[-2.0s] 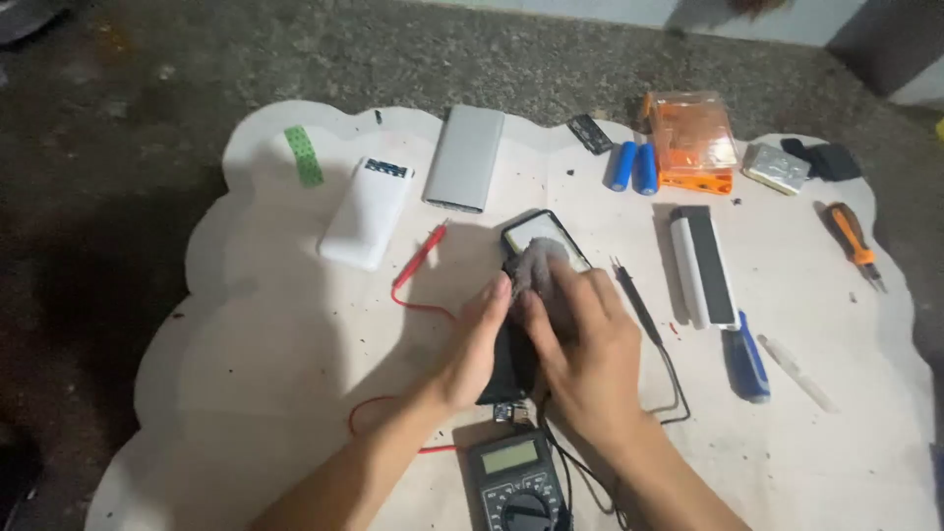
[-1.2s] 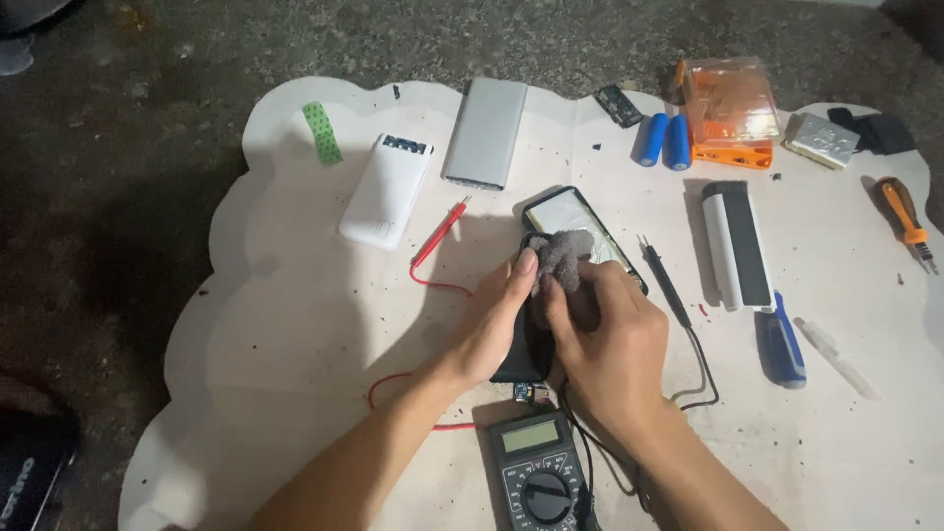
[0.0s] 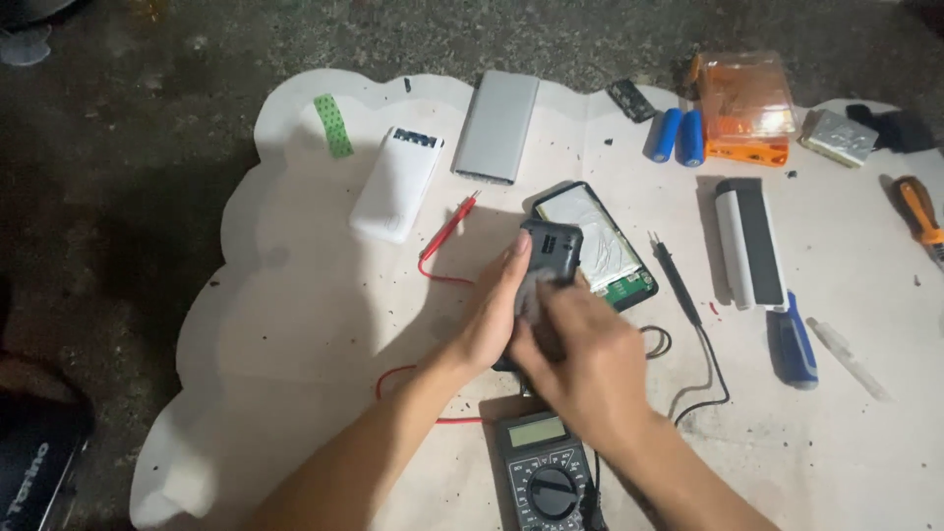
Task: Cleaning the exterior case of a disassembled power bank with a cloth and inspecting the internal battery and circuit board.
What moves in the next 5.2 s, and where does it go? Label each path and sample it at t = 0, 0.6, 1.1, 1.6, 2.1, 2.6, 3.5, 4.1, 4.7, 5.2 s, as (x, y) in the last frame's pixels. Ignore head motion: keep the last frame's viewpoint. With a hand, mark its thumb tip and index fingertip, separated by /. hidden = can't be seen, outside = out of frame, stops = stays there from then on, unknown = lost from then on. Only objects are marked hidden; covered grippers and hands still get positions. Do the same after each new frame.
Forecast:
black power bank case shell: (543, 280) (534, 314) (490, 250) (527, 262) (550, 267) (534, 244) (514, 241) (547, 262) (499, 237) (499, 239)
gray cleaning cloth: (537, 302) (551, 261) (502, 331) (561, 259) (638, 230) (548, 291) (547, 302) (636, 255) (517, 316) (611, 266)
left hand: (523, 231)/(571, 267) (515, 243)/(578, 237) (447, 198)/(533, 237) (523, 211)/(551, 222) (522, 187)/(535, 194) (503, 193)/(557, 209) (469, 196)/(544, 202) (494, 203)/(554, 208) (449, 193)/(526, 196) (471, 154)/(452, 171)
right hand: (518, 323)/(537, 302) (539, 308)/(537, 281) (511, 349)/(513, 337) (539, 313)/(540, 265) (627, 245)/(649, 204) (525, 322)/(543, 304) (533, 309)/(549, 296) (618, 267)/(632, 241) (503, 340)/(501, 322) (613, 277)/(603, 245)

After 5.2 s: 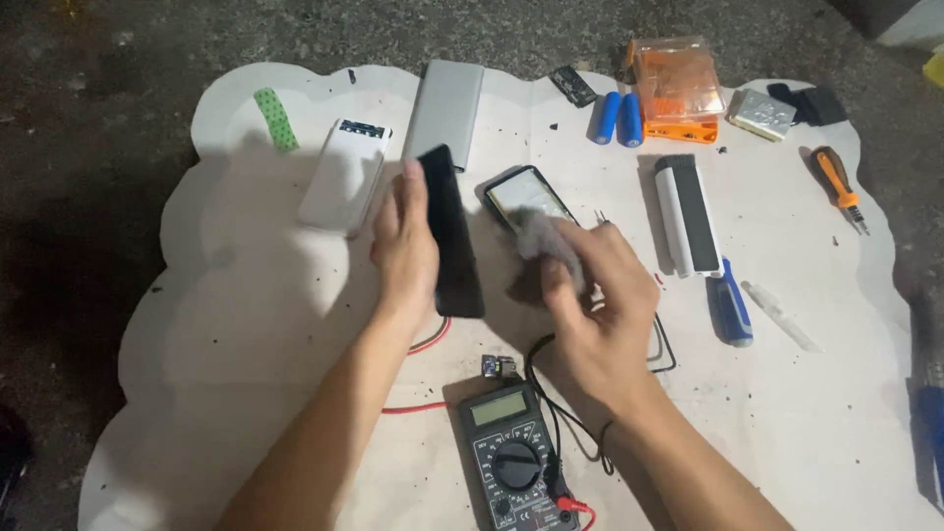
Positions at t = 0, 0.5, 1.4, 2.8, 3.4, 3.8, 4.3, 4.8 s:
black power bank case shell: (448, 233) (481, 308) (502, 284) (504, 284) (443, 238) (511, 278) (474, 250) (440, 221)
gray cleaning cloth: (549, 249) (506, 246) (531, 233) (548, 250) (488, 288) (529, 255) (508, 254) (496, 276)
left hand: (412, 150)/(400, 170) (480, 217)/(542, 198) (490, 199)/(536, 186) (490, 199)/(531, 185) (391, 181)/(436, 156) (486, 219)/(546, 212) (425, 195)/(515, 192) (375, 171)/(465, 173)
right hand: (550, 259)/(540, 230) (509, 288)/(509, 230) (531, 260)/(535, 228) (543, 250)/(567, 233) (480, 309)/(505, 284) (523, 264)/(553, 245) (504, 278)/(519, 251) (491, 284)/(507, 269)

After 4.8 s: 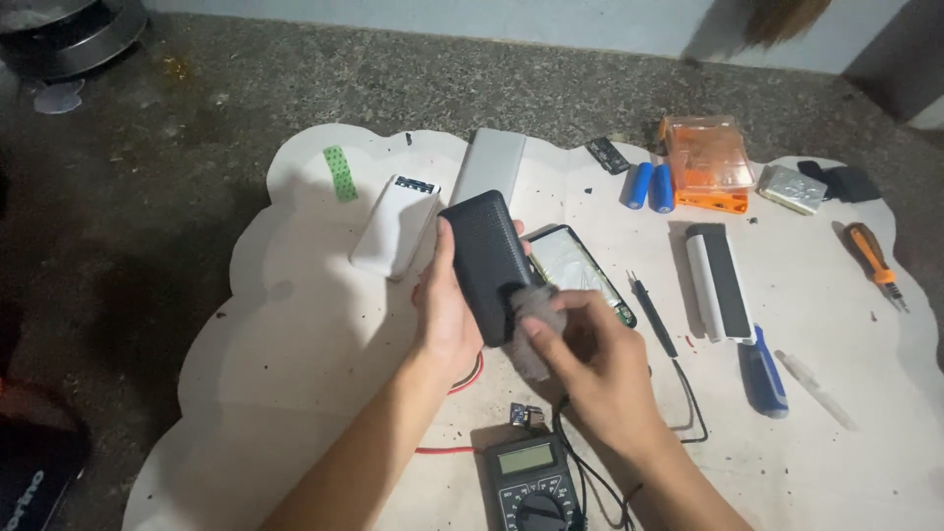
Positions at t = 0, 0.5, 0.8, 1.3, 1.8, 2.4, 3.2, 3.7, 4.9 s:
black power bank case shell: (488, 267) (513, 285) (548, 292) (576, 340) (560, 271) (568, 314) (582, 367) (571, 338) (527, 290)
gray cleaning cloth: (537, 322) (545, 322) (591, 280) (631, 279) (595, 271) (662, 268) (625, 298) (686, 288) (586, 286)
left hand: (435, 219)/(515, 226) (481, 235)/(490, 220) (543, 267)/(544, 250) (571, 353)/(593, 322) (561, 302)/(569, 264) (550, 335)/(541, 305) (583, 377)/(597, 371) (574, 297)/(617, 348) (505, 235)/(508, 255)
right hand: (532, 329)/(548, 316) (539, 323)/(539, 305) (596, 292)/(575, 300) (658, 258)/(628, 273) (594, 299)/(582, 270) (668, 262)/(657, 260) (639, 269)/(642, 335) (703, 253)/(675, 286) (579, 296)/(596, 268)

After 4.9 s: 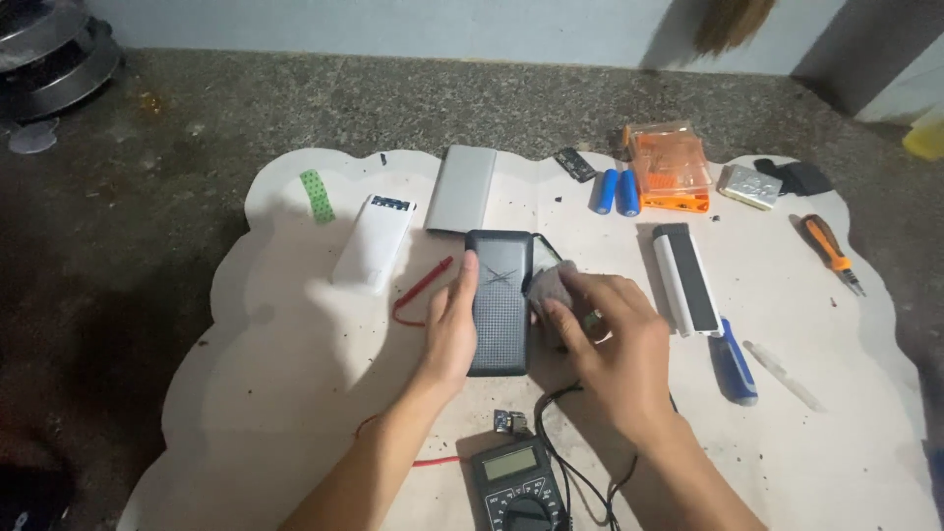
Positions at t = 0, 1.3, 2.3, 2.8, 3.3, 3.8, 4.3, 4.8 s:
black power bank case shell: (499, 302) (497, 301) (507, 310) (522, 323) (518, 316) (514, 326) (523, 343) (531, 358)
gray cleaning cloth: (553, 295) (540, 324) (582, 305) (578, 300) (517, 351) (535, 352) (574, 313) (566, 316)
left hand: (471, 251)/(480, 269) (481, 259)/(471, 238) (488, 279)/(518, 274) (518, 278)/(545, 277) (498, 266)/(522, 260) (490, 275)/(556, 299) (506, 291)/(518, 281) (525, 299)/(554, 289)
right hand: (547, 305)/(562, 276) (526, 333)/(543, 306) (561, 308)/(578, 290) (567, 300)/(582, 283) (503, 361)/(502, 348) (526, 359)/(518, 337) (559, 316)/(568, 298) (549, 310)/(555, 291)

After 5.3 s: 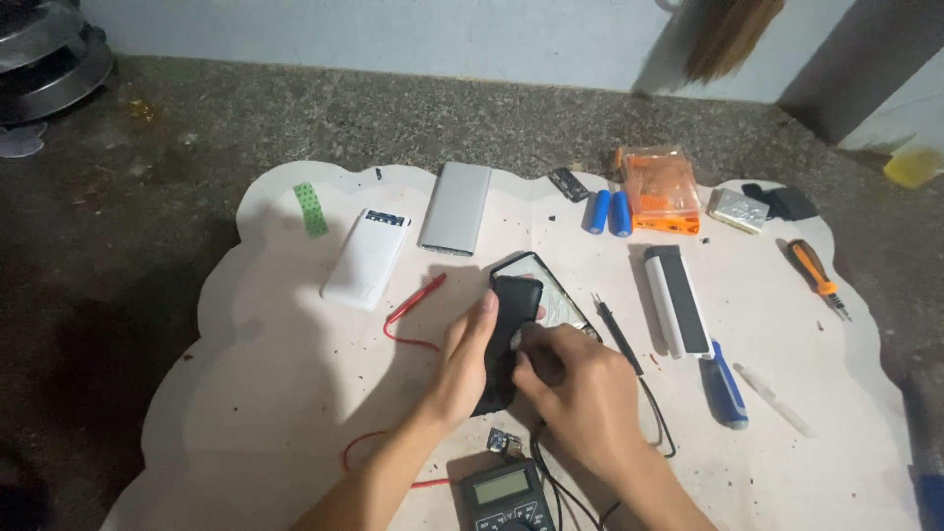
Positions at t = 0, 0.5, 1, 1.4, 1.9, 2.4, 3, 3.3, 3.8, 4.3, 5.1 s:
black power bank case shell: (504, 342) (499, 338) (510, 340) (499, 327) (483, 328) (476, 320) (465, 309) (481, 320) (478, 318) (485, 326) (495, 331)
gray cleaning cloth: (534, 348) (559, 321) (570, 316) (522, 355) (497, 402) (489, 383) (504, 402) (573, 328) (555, 344) (498, 386) (494, 397)
left hand: (488, 296)/(538, 299) (472, 279)/(533, 316) (492, 295)/(513, 275) (481, 293)/(526, 302) (460, 283)/(504, 270) (445, 274)/(501, 281) (418, 274)/(491, 260) (446, 270)/(511, 275) (444, 263)/(507, 265) (459, 280)/(510, 261) (468, 280)/(520, 278)
right hand: (522, 363)/(525, 346) (560, 313)/(562, 294) (553, 316)/(566, 303) (511, 369)/(509, 345) (480, 405)/(478, 395) (466, 386)/(465, 371) (493, 382)/(481, 393) (568, 308)/(567, 297) (546, 324)/(546, 314) (480, 391)/(469, 368) (473, 402)/(475, 373)

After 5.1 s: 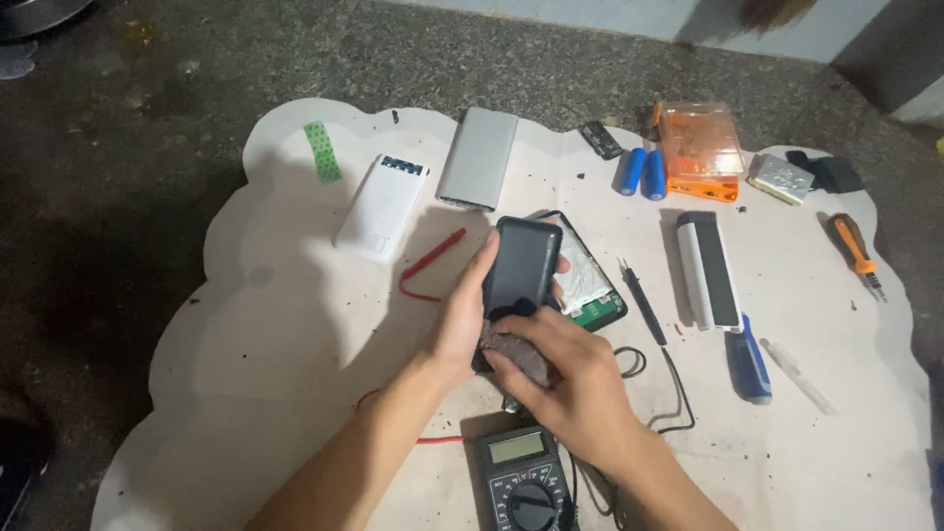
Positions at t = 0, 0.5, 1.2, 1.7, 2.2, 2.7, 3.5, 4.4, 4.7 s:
black power bank case shell: (519, 288) (551, 339) (527, 310) (517, 296) (560, 338) (563, 345) (550, 314) (536, 296) (522, 283)
gray cleaning cloth: (516, 355) (596, 291) (560, 324) (545, 342) (617, 298) (611, 302) (582, 324) (540, 342) (538, 350)
left hand: (495, 231)/(549, 233) (564, 273)/(562, 277) (516, 251)/(562, 241) (494, 241)/(541, 224) (555, 288)/(567, 287) (567, 273)/(571, 283) (572, 247)/(575, 252) (508, 246)/(575, 236) (489, 225)/(557, 216)
right hand: (494, 359)/(497, 330) (577, 285)/(595, 272) (537, 326)/(563, 320) (526, 338)/(546, 328) (592, 277)/(608, 277) (586, 284)/(600, 274) (554, 327)/(575, 331) (511, 333)/(512, 320) (514, 344)/(506, 332)

